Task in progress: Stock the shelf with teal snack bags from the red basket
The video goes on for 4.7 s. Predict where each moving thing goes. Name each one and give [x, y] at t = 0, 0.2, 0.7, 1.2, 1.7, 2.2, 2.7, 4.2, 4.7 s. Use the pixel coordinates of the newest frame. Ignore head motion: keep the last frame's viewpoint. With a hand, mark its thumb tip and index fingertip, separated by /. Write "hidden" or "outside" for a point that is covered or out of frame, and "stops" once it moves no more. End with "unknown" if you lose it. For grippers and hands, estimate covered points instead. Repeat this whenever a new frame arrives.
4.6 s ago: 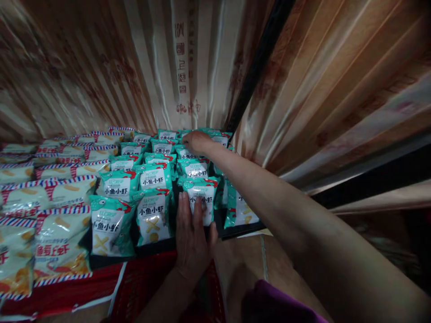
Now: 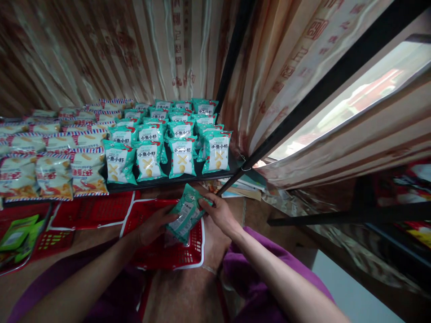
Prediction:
teal snack bag: [186, 214] [189, 211] [191, 221] [187, 227] [187, 232] [187, 232] [181, 218] [199, 212] [204, 213]
teal snack bag: [217, 152] [217, 152] [217, 152] [217, 152] [217, 152] [217, 152] [217, 152] [240, 176] [234, 180]
left hand: [180, 216]/[186, 207] [179, 215]/[183, 206] [182, 226]/[185, 219] [183, 219]/[188, 218] [184, 215]/[188, 216] [183, 213]/[187, 216] [175, 207]/[178, 207] [193, 201]/[194, 202] [197, 200]/[199, 200]
right hand: [200, 199]/[199, 203] [204, 198]/[206, 201] [204, 202]/[206, 207] [195, 203]/[197, 206] [191, 204]/[191, 208] [191, 202]/[191, 206] [194, 217]/[191, 213] [212, 182]/[216, 181] [217, 186]/[225, 177]

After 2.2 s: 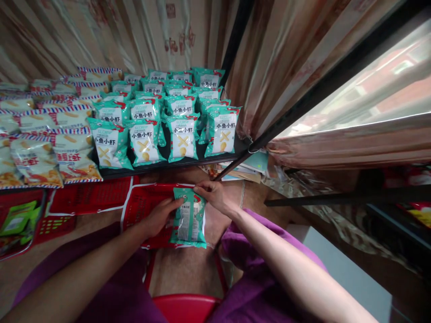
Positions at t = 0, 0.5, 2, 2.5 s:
teal snack bag: [189, 217] [183, 203] [202, 198] [207, 198]
teal snack bag: [223, 132] [223, 132] [247, 159] [240, 163]
left hand: [185, 199]/[189, 201] [176, 193]/[180, 192] [196, 187]/[196, 187] [200, 185]/[201, 186]
right hand: [194, 188]/[193, 192] [197, 203]/[193, 198] [217, 166]/[220, 165] [222, 171]/[230, 161]

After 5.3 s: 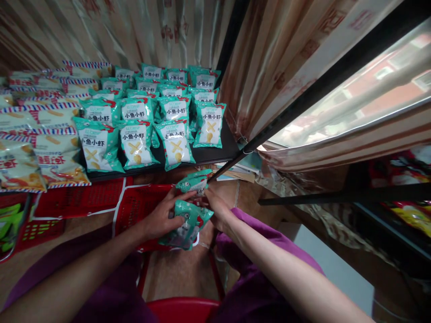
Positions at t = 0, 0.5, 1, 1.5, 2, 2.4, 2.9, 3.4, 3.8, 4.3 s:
teal snack bag: [185, 225] [181, 226] [175, 223] [174, 231] [172, 225] [168, 229] [175, 229] [195, 234] [200, 221] [209, 203]
teal snack bag: [195, 185] [192, 191] [211, 191] [216, 189] [214, 190] [214, 188] [217, 188] [227, 180] [219, 168] [225, 148]
left hand: [186, 221]/[196, 196] [179, 214]/[190, 195] [176, 206]/[181, 198] [188, 203]/[184, 209] [184, 203]/[184, 206] [180, 204]/[183, 207] [190, 204]/[192, 206] [216, 205]/[215, 189] [213, 187]/[210, 178] [215, 171]/[204, 154]
right hand: [199, 188]/[198, 191] [202, 189]/[198, 182] [219, 172]/[216, 178] [227, 166]/[224, 174] [225, 167]/[220, 175] [226, 168]/[221, 174] [230, 166]/[225, 175] [242, 156]/[233, 167] [244, 156]/[232, 148] [230, 158]/[245, 138]

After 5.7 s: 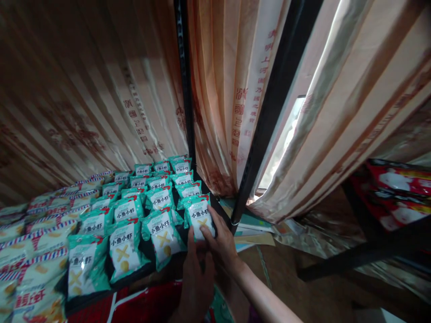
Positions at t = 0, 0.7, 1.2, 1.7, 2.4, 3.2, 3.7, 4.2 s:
teal snack bag: [221, 307] [218, 296] [216, 292] [217, 304] [213, 297] [214, 300] [215, 293] hidden
left hand: [207, 251]/[191, 229] [207, 244]/[192, 225] [205, 243]/[190, 222] [206, 250]/[189, 225] [205, 248]/[195, 221] [204, 249]/[194, 222] [207, 251]/[197, 224] [208, 251]/[196, 222]
right hand: [205, 226]/[207, 206] [205, 223]/[207, 204] [204, 224]/[208, 204] [201, 225]/[208, 203] [202, 228]/[204, 207] [206, 227]/[199, 212] [180, 184]/[173, 174] [170, 168]/[168, 166]

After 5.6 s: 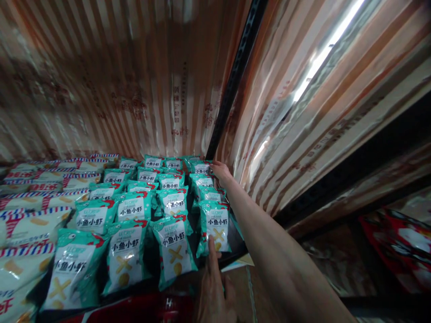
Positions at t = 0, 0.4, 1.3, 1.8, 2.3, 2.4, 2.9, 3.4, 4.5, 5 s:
left hand: [223, 281]/[206, 240] [222, 278]/[204, 240] [223, 283]/[204, 243] [222, 279]/[204, 241] [224, 284]/[207, 243] [222, 286]/[207, 244] [217, 304]/[207, 260] [216, 319]/[220, 308] [146, 322]/[153, 318] outside
right hand: [211, 166]/[209, 164] [206, 168]/[203, 164] [227, 184]/[221, 183] [220, 184]/[217, 180] [239, 236]/[238, 214] [240, 249]/[240, 225] [239, 295]/[236, 268] outside/[221, 304] outside outside

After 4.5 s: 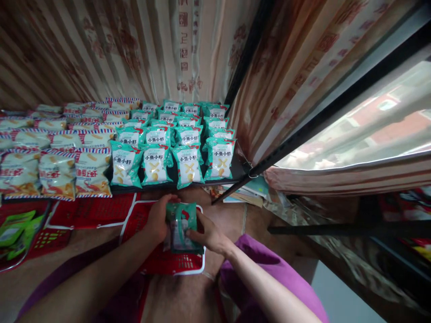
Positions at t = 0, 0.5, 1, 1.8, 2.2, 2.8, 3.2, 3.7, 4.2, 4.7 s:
teal snack bag: [183, 227] [189, 224] [192, 222] [188, 222] [186, 226] [193, 226] stops
right hand: [187, 234]/[183, 211] [193, 221]/[187, 209] [196, 226]/[192, 210] [198, 222]/[198, 204] [197, 225]/[191, 217] [193, 229]/[187, 211] [195, 228]/[191, 213] [199, 230]/[189, 214] [193, 226]/[189, 218] [193, 229]/[188, 219]

